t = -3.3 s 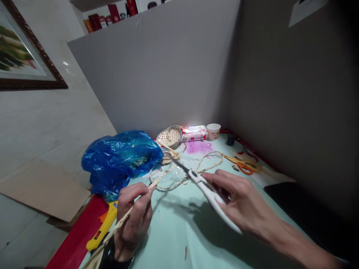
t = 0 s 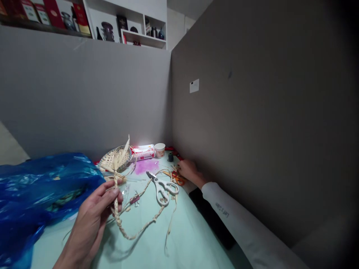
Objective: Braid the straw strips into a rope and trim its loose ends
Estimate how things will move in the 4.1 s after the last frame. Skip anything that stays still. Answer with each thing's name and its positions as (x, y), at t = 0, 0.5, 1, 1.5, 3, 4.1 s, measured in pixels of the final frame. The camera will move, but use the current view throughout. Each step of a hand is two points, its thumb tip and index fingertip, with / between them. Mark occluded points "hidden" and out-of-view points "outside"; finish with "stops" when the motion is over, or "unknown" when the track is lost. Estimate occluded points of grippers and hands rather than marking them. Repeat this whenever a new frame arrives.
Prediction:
braided straw rope: (125, 234) (119, 256) (125, 263) (127, 253) (122, 233) (120, 230)
small red-handled scissors: hidden (174, 165) (173, 152) (168, 146) (136, 196) (143, 205)
left hand: (123, 188)/(121, 181) (110, 211)/(109, 201) (118, 214)/(118, 201) (123, 200)/(121, 193) (139, 203)/(137, 197) (125, 198)/(125, 203)
right hand: (177, 171)/(178, 166) (179, 170)/(181, 165) (174, 156)/(174, 153) (176, 152)/(176, 152) (134, 223)/(136, 192) (146, 209)/(141, 197)

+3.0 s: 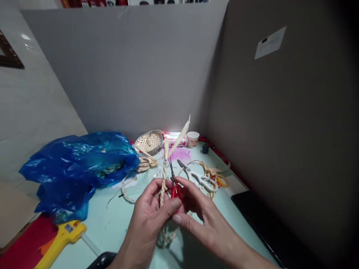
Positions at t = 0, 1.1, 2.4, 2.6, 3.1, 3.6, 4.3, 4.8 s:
braided straw rope: (163, 224) (161, 220) (170, 217) (169, 218) (159, 222) (167, 230) (163, 229) (164, 203)
small red-handled scissors: (174, 185) (182, 196) (182, 196) (191, 186) (194, 184) (192, 189) (183, 199) (176, 211)
left hand: (182, 194)/(177, 186) (166, 185)/(164, 189) (171, 189)/(167, 192) (169, 187)/(165, 193) (168, 185)/(167, 189) (176, 189)/(170, 201) (170, 185)/(170, 185) (154, 175)/(159, 172)
right hand: (175, 215)/(174, 179) (185, 201)/(180, 187) (188, 200)/(178, 190) (191, 194)/(183, 182) (186, 191)/(185, 184) (183, 199)/(179, 187) (174, 210)/(172, 198) (169, 225)/(168, 214)

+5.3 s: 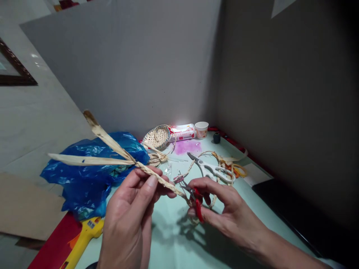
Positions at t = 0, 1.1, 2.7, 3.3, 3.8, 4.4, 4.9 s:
braided straw rope: (177, 192) (184, 208) (166, 219) (185, 216) (181, 204) (169, 187) (171, 191)
small red-handled scissors: (194, 197) (200, 195) (203, 192) (200, 198) (200, 181) (191, 196) (192, 195)
left hand: (160, 172)/(162, 174) (168, 179)/(167, 179) (142, 216)/(140, 198) (180, 212)/(190, 206) (187, 212)/(196, 218) (174, 196)/(179, 187) (180, 199)/(185, 193)
right hand: (193, 205)/(187, 193) (205, 197)/(195, 189) (213, 182)/(203, 183) (206, 193)/(195, 190) (205, 184)/(194, 172) (203, 202)/(190, 184) (203, 200)/(190, 182)

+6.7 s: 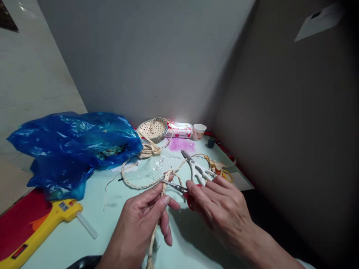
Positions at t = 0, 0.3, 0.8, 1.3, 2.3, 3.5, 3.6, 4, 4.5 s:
braided straw rope: (165, 184) (169, 184) (178, 191) (188, 188) (191, 185) (169, 175) (172, 176) stops
small red-handled scissors: (185, 191) (200, 182) (196, 183) (217, 166) (237, 149) (186, 193) stops
left hand: (174, 193)/(177, 199) (174, 194)/(177, 184) (175, 194)/(180, 208) (174, 194)/(181, 207) (182, 206)/(185, 206) (168, 192)/(166, 182) (170, 196)/(168, 188) (176, 202)/(174, 193) (178, 197)/(172, 193)
right hand: (192, 193)/(186, 187) (199, 186)/(193, 183) (186, 186)/(189, 178) (206, 170)/(210, 159) (213, 160)/(219, 143) (189, 198)/(183, 176) (189, 197)/(183, 176) (189, 200)/(182, 180) (194, 196)/(185, 187)

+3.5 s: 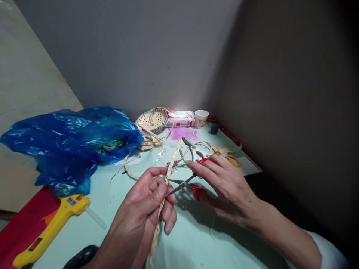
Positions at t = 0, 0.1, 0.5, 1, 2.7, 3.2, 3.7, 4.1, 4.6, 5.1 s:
braided straw rope: (171, 164) (174, 165) (177, 166) (175, 166) (157, 157) (156, 154) (158, 152) (164, 156) (172, 153) (175, 153)
large white-handled scissors: (194, 152) (194, 152) (194, 152) (194, 152) (194, 152) (198, 154) (241, 178) (215, 167) (210, 178) (214, 176)
small red-handled scissors: (191, 181) (191, 181) (189, 184) (190, 183) (234, 146) stops
left hand: (171, 182)/(168, 172) (173, 185)/(170, 177) (180, 191)/(177, 182) (181, 187)/(175, 182) (154, 171)/(155, 169) (158, 167)/(155, 166) (156, 165)/(158, 157) (165, 168)/(166, 164) (176, 178)/(173, 169) (183, 183)/(178, 173)
right hand: (193, 186)/(186, 164) (193, 185)/(186, 164) (194, 188)/(185, 168) (199, 184)/(189, 175) (230, 142)/(232, 139) (204, 161)/(202, 156) (251, 182)/(235, 167) (217, 179)/(213, 158) (225, 188)/(213, 164) (232, 180)/(214, 165)

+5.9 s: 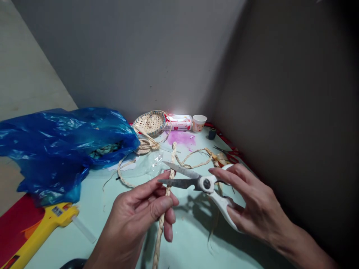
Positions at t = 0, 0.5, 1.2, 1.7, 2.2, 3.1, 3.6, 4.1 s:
braided straw rope: (173, 163) (169, 166) (166, 166) (171, 164) (173, 161) (172, 154) (167, 159) (164, 161)
large white-handled scissors: (211, 187) (214, 183) (211, 192) (236, 159) (206, 100) (239, 80) (220, 76) hidden
left hand: (180, 194)/(174, 178) (176, 191)/(167, 174) (174, 194)/(168, 182) (171, 190)/(171, 190) unknown
right hand: (232, 196)/(211, 176) (233, 188)/(216, 174) (230, 190)/(214, 174) (213, 166)/(211, 175) (177, 117)/(177, 117) (200, 118)/(201, 97) (182, 124)/(186, 111) (167, 131)/(176, 122)

